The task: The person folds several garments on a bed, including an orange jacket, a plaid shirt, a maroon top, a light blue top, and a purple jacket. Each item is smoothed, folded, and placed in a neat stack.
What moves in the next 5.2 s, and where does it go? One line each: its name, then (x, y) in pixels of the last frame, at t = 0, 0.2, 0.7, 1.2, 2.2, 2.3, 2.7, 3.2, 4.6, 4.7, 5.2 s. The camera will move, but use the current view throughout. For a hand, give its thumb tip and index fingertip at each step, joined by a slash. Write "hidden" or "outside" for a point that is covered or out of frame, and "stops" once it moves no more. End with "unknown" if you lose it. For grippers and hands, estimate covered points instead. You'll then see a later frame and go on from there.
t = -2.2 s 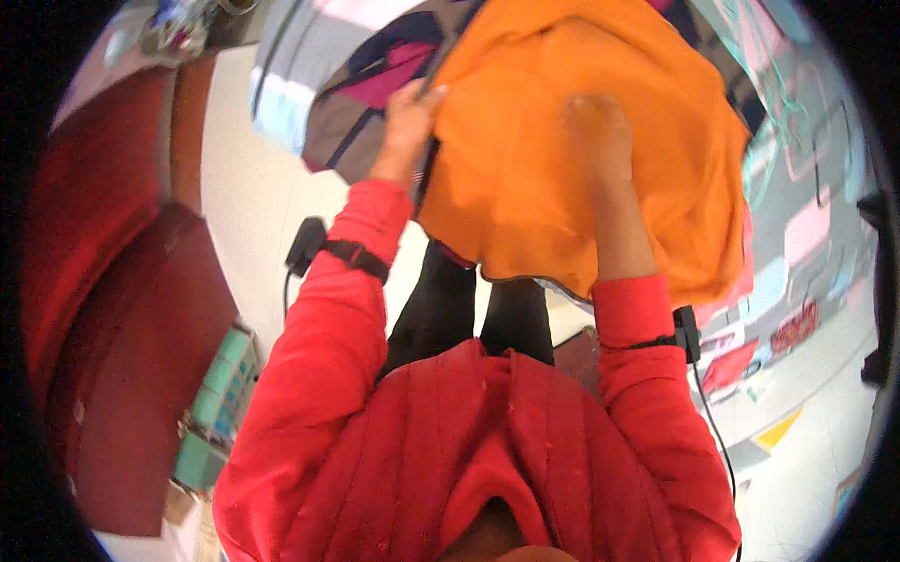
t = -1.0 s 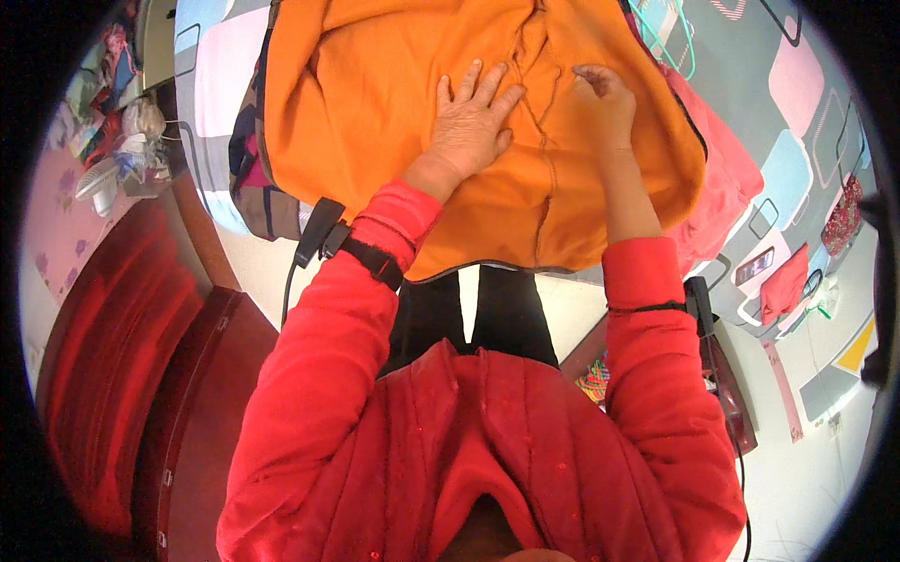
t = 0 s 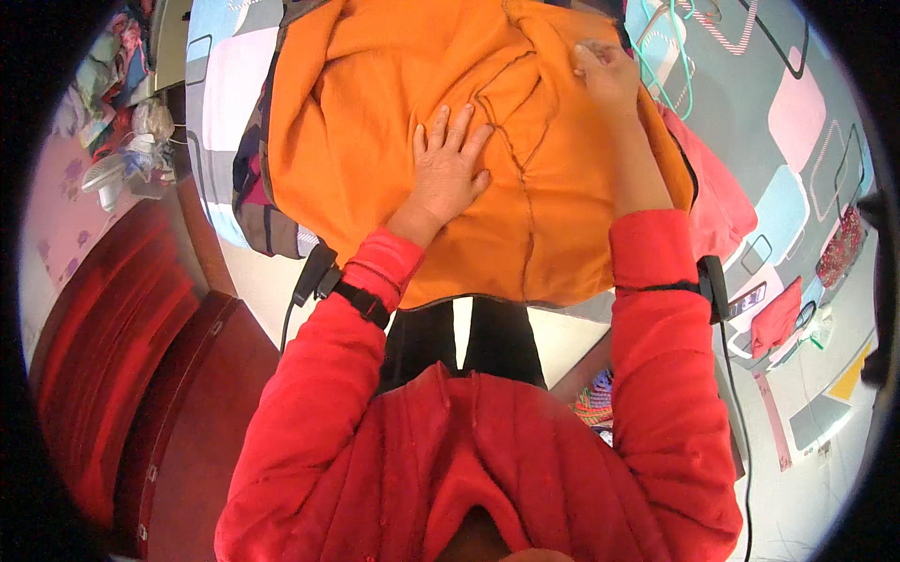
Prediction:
patchwork jacket with orange lining: (464, 140) (467, 143) (470, 147) (472, 164) (473, 163) (470, 169) (468, 181) (468, 181) (468, 181) (468, 181) (484, 178)
left hand: (483, 172)/(488, 126) (475, 176)/(478, 130) (475, 174)/(477, 128) (481, 168)/(486, 123) (536, 235)/(556, 205) (532, 244)/(550, 212) (471, 523)/(492, 528) outside (539, 334)/(542, 319) (514, 319)/(511, 301) (375, 270)/(363, 271)
right hand: (574, 47)/(579, 48) (556, 54)/(563, 44) (575, 41)/(575, 45) (632, 218)/(629, 218) (631, 211)/(628, 209) (629, 248)/(624, 247) (468, 340)/(455, 328) (448, 367)/(423, 356) (733, 293)/(737, 282) (699, 290)/(700, 279) (629, 257)/(633, 247)

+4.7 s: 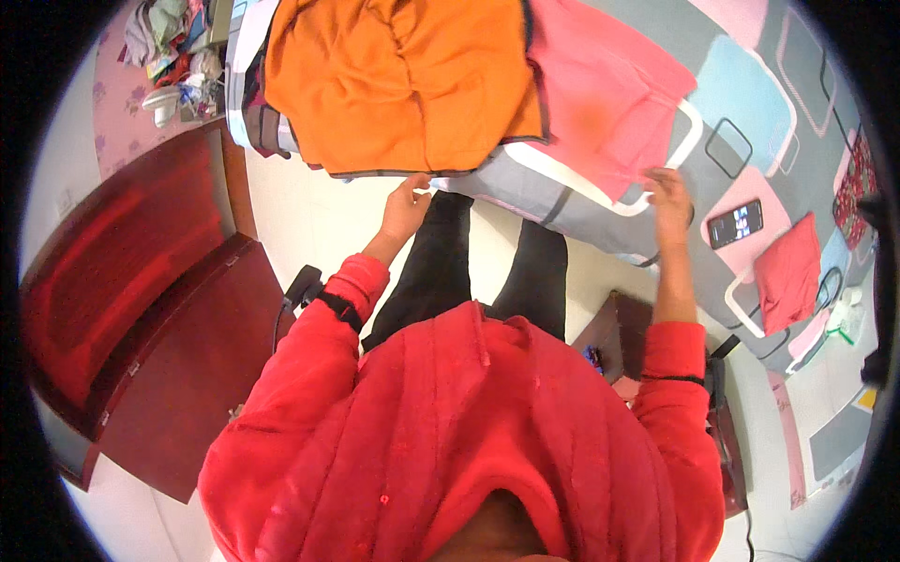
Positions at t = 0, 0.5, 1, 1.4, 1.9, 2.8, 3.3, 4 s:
patchwork jacket with orange lining: (401, 77) (414, 81) (387, 77) (374, 96) (447, 97) (433, 78) (362, 78) (362, 71)
left hand: (427, 195)/(426, 179) (333, 165)/(330, 174) (294, 160)/(296, 156) (234, 167)/(240, 159) (405, 159)/(400, 153) (336, 233)/(314, 230) (272, 123)/(277, 124) (324, 162)/(313, 147)
right hand: (652, 182)/(652, 169) (548, 137)/(560, 134) (645, 176)/(653, 159) (655, 162)/(661, 152) (643, 183)/(649, 166) (644, 178)/(650, 165) (633, 173)/(650, 156) (425, 72)/(437, 68)

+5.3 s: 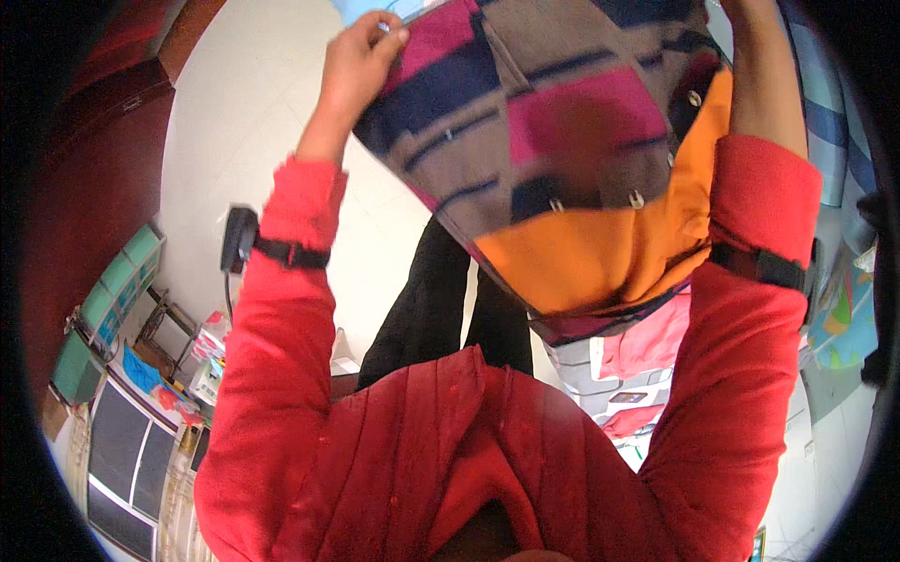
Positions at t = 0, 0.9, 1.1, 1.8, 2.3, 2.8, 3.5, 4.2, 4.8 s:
patchwork jacket with orange lining: (562, 133) (577, 147) (579, 146) (581, 163) (574, 144) (584, 139) (584, 159) (568, 131) (574, 185)
left hand: (402, 44)/(394, 37) (437, 117)/(420, 103) (442, 106)/(426, 97) (357, 166)/(327, 144) (586, 321)/(591, 286) (567, 309)/(564, 298) (472, 187)/(460, 171) (464, 193)/(458, 184) (471, 210)/(464, 185)

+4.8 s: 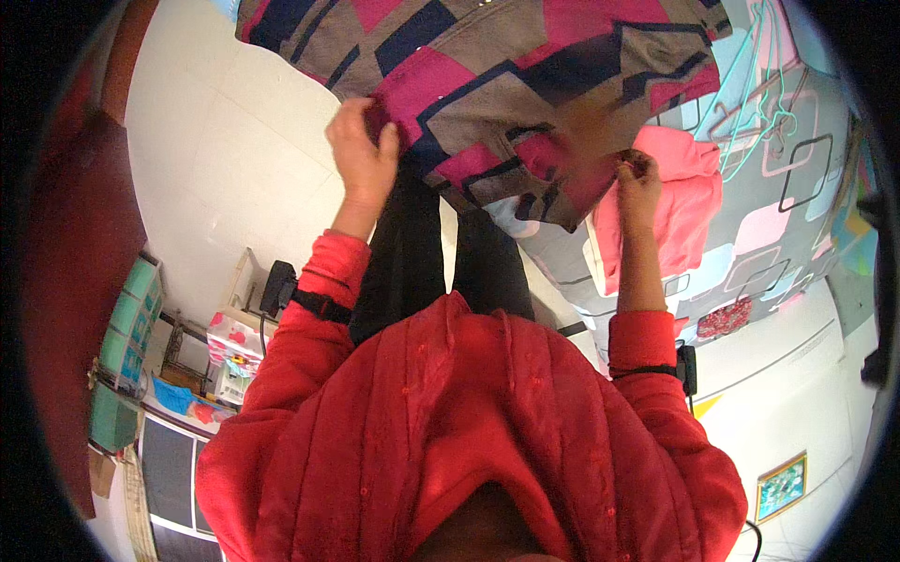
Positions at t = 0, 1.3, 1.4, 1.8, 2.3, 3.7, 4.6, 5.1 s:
patchwork jacket with orange lining: (506, 70) (547, 29) (545, 27) outside outside outside outside (508, 9)
left hand: (391, 128)/(373, 103) (499, 87)/(506, 42) (504, 80)/(507, 40) outside unknown
right hand: (620, 158)/(630, 152) (733, 315)/(736, 281) (751, 308)/(757, 270) (742, 3)/outside outside outside (682, 54)/(694, 58) (678, 71)/(677, 75)

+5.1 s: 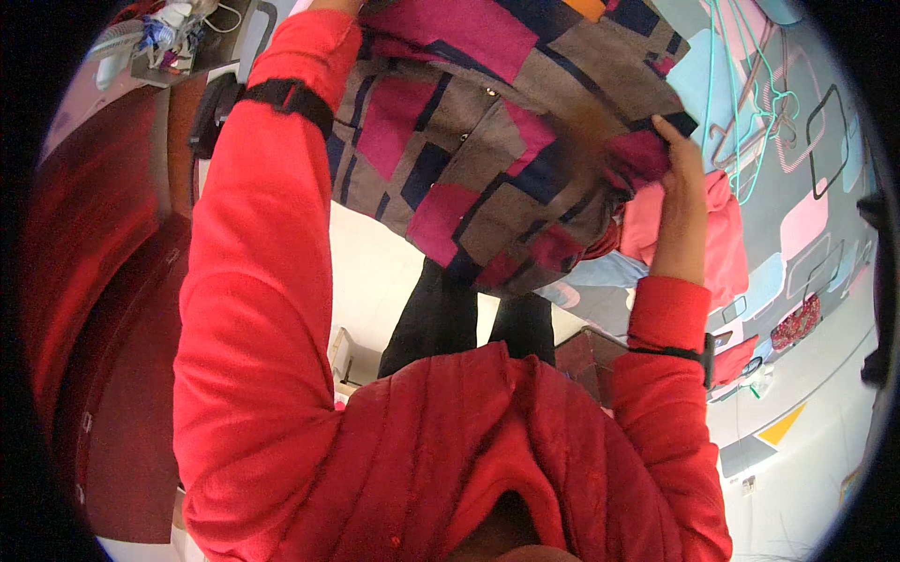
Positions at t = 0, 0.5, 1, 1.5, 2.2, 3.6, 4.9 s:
patchwork jacket with orange lining: (492, 119) (516, 69) (510, 80) (511, 82) (520, 73) (486, 104) (494, 101)
right hand: (660, 114)/(666, 112) (771, 47)/(792, 55) (543, 99)/(552, 85) (407, 233)/(380, 210) (716, 19)/(715, 11) (547, 56)/(553, 37) (624, 144)/(652, 141)

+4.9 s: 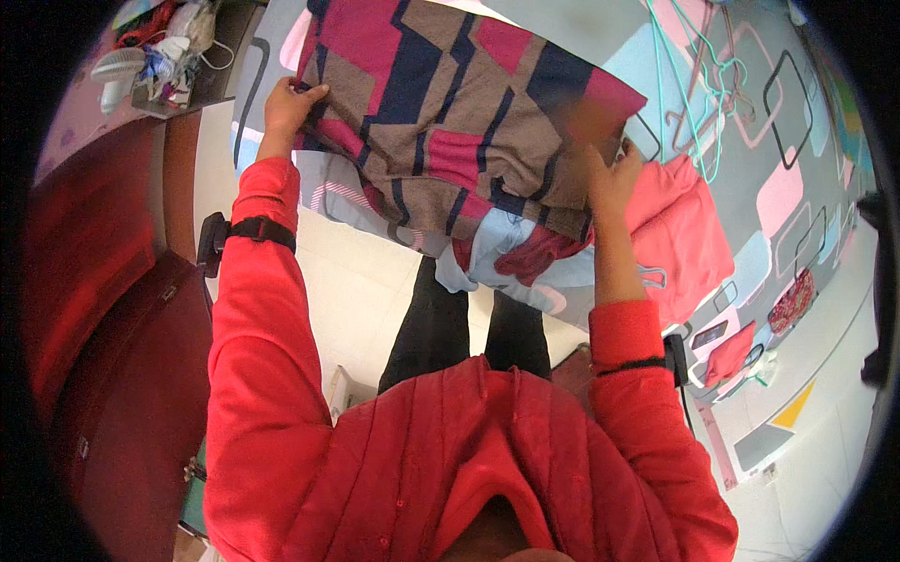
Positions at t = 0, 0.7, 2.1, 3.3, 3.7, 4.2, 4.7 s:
patchwork jacket with orange lining: (464, 119) (545, 148) (683, 293) stops
maroon top: (532, 256) hidden (532, 210) (604, 405) (687, 460) (695, 547) (666, 465)
light blue top: (495, 250) (495, 250) (548, 261) (523, 295) stops
left hand: (324, 87)/(300, 80) (594, 248)/(602, 195) (499, 226)/(483, 201) (625, 372)/(638, 311) (631, 479)/(670, 451) outside unknown
right hand: (585, 143)/(612, 136) (596, 171)/(598, 151) (639, 278)/(646, 260) (683, 520)/(701, 455) (793, 541)/(808, 518) unknown

